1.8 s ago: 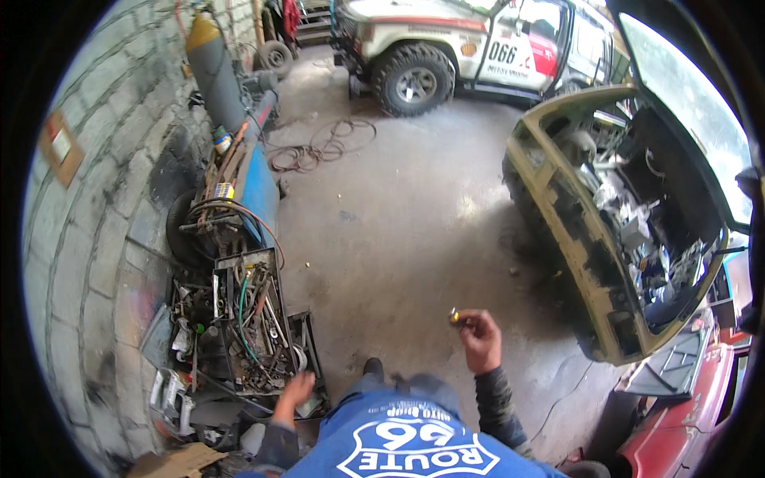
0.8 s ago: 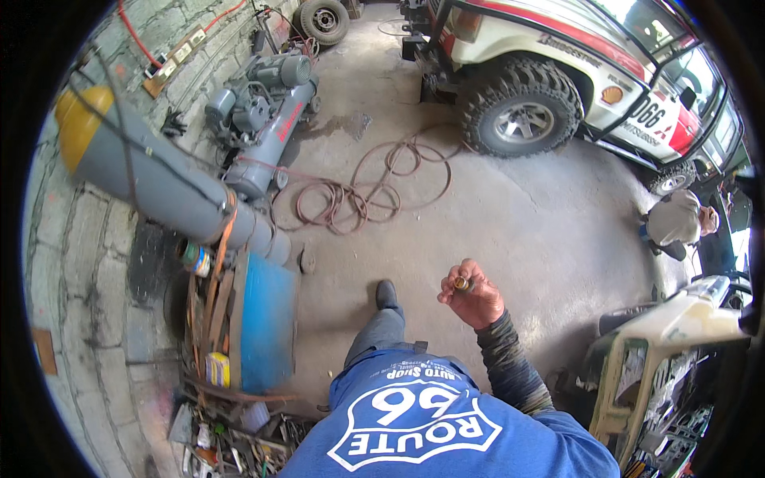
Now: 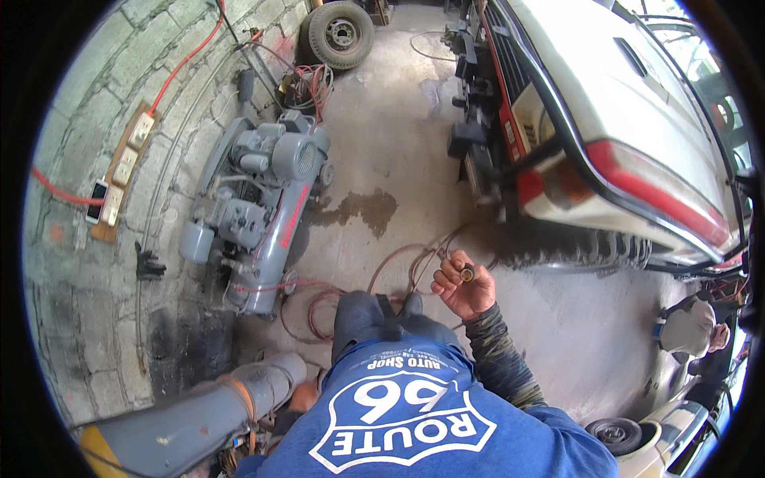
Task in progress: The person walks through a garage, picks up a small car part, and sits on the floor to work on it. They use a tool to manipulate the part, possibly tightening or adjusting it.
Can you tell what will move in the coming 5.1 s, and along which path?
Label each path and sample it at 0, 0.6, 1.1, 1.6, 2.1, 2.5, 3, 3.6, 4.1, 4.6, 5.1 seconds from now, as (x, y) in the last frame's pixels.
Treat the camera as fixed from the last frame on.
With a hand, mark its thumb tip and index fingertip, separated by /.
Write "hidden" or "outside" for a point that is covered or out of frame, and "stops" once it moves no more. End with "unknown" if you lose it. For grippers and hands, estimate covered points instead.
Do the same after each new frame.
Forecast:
gold brake piston with black rubber boot: (467, 275) (395, 69) (387, 14) outside outside outside outside (579, 4) (613, 23) (644, 50) (669, 76)
left hand: (316, 375)/(312, 378) (351, 83)/(352, 82) (380, 10)/(380, 10) outside outside (399, 5)/(395, 7) (468, 2)/(465, 3) (578, 1)/(581, 4) (611, 22)/(614, 22) (638, 47)/(641, 48) (640, 60)/(641, 61)
right hand: (475, 267)/(461, 268) (402, 65)/(394, 68) (394, 15)/(387, 18) outside outside outside outside (578, 5)/(580, 4) (612, 25)/(614, 26) (643, 50)/(645, 51) (669, 76)/(670, 77)

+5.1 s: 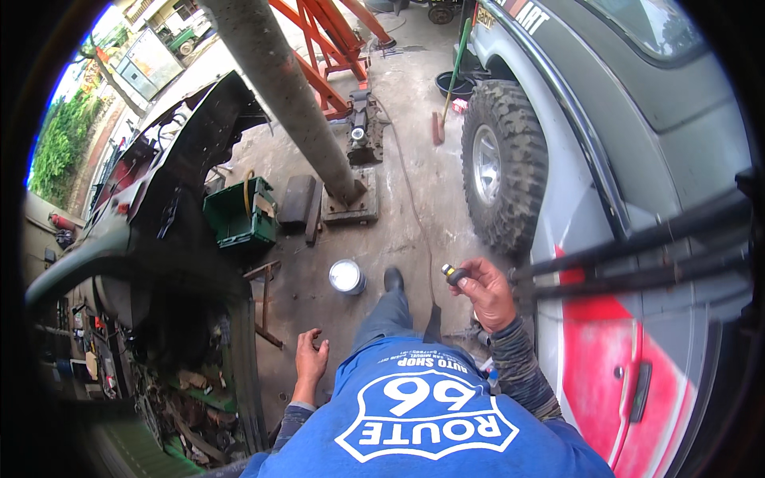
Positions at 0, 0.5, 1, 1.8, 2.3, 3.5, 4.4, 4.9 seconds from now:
gold brake piston with black rubber boot: (453, 274) (437, 110) (429, 40) (422, 11) outside outside outside outside
left hand: (326, 342)/(319, 330) (382, 127)/(382, 121) (424, 39)/(424, 38) (417, 10)/(419, 8) outside outside (306, 27)/(304, 31) (296, 17)/(295, 20)
right hand: (460, 282)/(459, 271) (441, 117)/(442, 106) (438, 41)/(433, 41) (427, 12)/(423, 13) outside outside outside outside

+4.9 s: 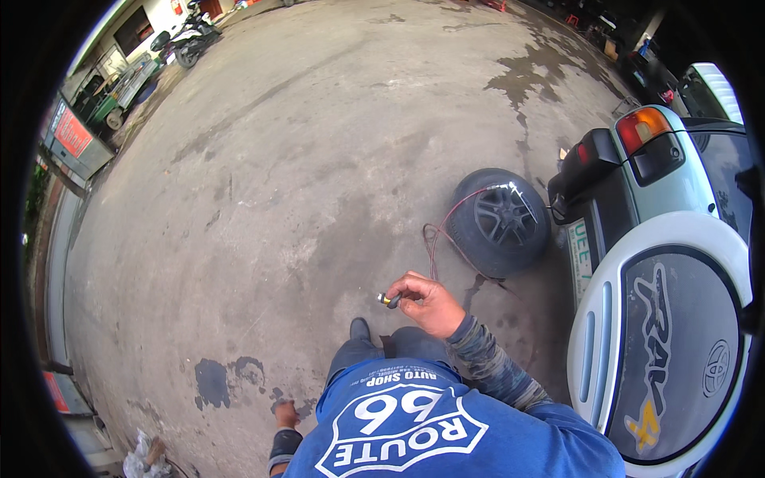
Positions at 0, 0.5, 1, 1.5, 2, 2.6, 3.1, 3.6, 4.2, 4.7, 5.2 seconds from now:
gold brake piston with black rubber boot: (388, 300) (452, 134) (506, 78) (560, 103) (590, 140) (578, 166) (556, 191) (558, 188) (549, 183) (548, 179) (573, 172)
blue-grey rag: hidden (563, 165) (563, 165) (563, 165) (563, 165) (563, 165) (564, 171) (569, 166) (579, 163) stops
left hand: (293, 401)/(291, 399) (283, 162)/(281, 165) (357, 151)/(353, 152) (493, 42)/(492, 41) (507, 82)/(506, 84) (597, 155)/(594, 163) (556, 173)/(559, 174) (564, 173)/(562, 172) (571, 181)/(575, 181) (572, 187)/(576, 189) (590, 174)/(591, 180)
right hand: (404, 303)/(391, 297) (456, 140)/(454, 133) (509, 82)/(508, 77) (559, 104)/(561, 102) (588, 138)/(590, 139) (576, 165)/(580, 167) (555, 190)/(556, 193) (557, 187)/(558, 188) (549, 181)/(551, 184) (547, 179)/(549, 181) (572, 171)/(573, 173)

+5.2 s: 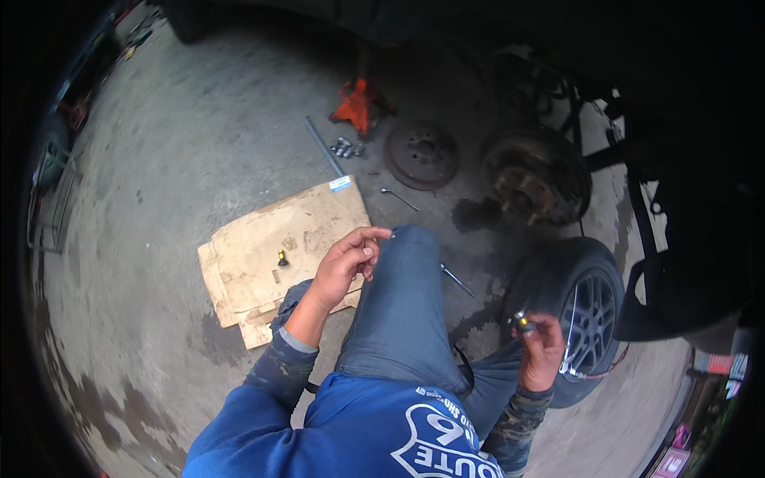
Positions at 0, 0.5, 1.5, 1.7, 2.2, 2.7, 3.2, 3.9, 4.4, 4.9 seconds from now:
left hand: (368, 253)/(386, 237) (497, 322)/(532, 308) (499, 329)/(534, 319) (510, 332)/(534, 319) (505, 328)/(525, 330) (503, 327)/(531, 328) (512, 335)/(528, 324) (504, 329)/(522, 326) (511, 333)/(529, 321) (501, 329)/(517, 329)

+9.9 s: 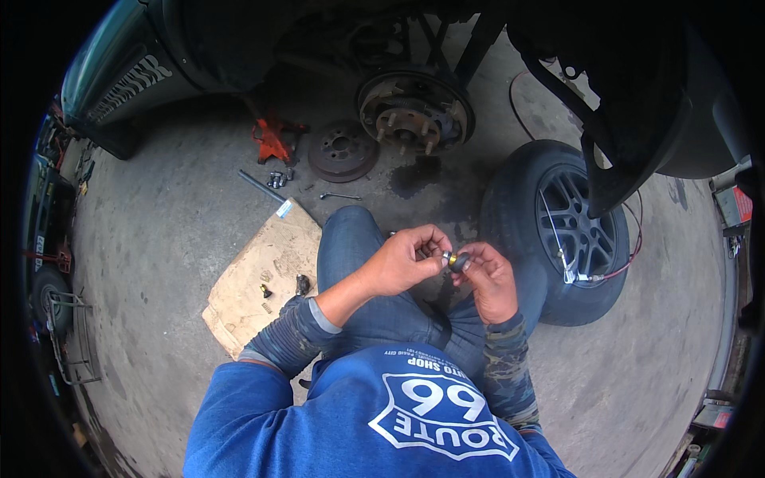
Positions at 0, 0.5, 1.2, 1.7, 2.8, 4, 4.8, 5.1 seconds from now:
gold brake piston with black rubber boot: (457, 261) (451, 259) (447, 258) (456, 255) (466, 251) (513, 264) (501, 281) (469, 267)
dark metal wheel cylinder housing: (302, 284) (302, 284) (302, 284) (302, 284) (302, 284) (302, 284) (290, 255) (301, 215)
left hand: (445, 262)/(447, 255) (438, 263)/(442, 251) (418, 257)/(446, 244) (418, 262)/(436, 240) (431, 276)/(455, 246) (298, 314)/(293, 314) (303, 261)/(284, 250) (314, 217)/(302, 203)
right hand: (464, 262)/(460, 253) (463, 260)/(456, 257) (455, 262)/(453, 253) (463, 260)/(461, 250) (473, 257)/(471, 247) (519, 268)/(520, 259) (506, 285)/(508, 277) (476, 273)/(478, 261)

